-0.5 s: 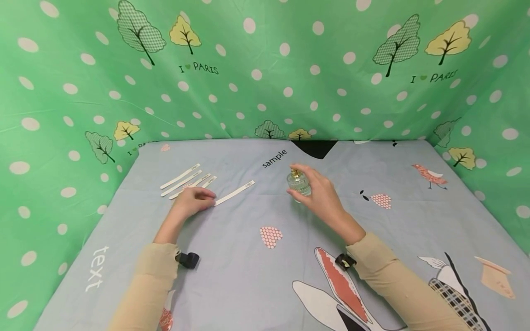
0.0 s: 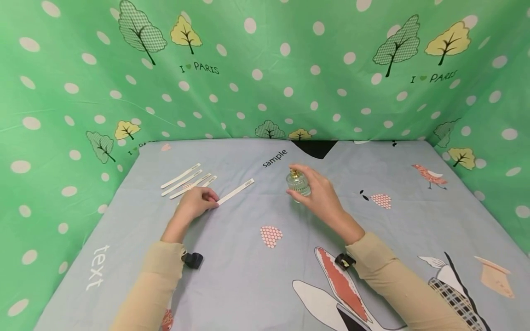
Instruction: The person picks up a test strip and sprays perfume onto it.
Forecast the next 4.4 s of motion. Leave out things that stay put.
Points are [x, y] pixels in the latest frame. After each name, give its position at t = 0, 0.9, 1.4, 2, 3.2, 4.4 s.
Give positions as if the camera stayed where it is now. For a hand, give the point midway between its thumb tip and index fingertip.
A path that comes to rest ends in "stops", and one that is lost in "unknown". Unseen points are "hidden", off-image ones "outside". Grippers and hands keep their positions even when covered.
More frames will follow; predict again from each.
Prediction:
white paper test strip: [236, 191] [247, 185] [254, 182] [263, 181] [268, 181] [237, 181]
glass perfume bottle with gold nozzle: [298, 183] [299, 183] [298, 183] [297, 183] [299, 181] [308, 179]
left hand: [213, 204] [223, 199] [231, 197] [239, 197] [245, 198] [214, 198]
right hand: [286, 178] [287, 178] [287, 178] [285, 178] [287, 178] [302, 178]

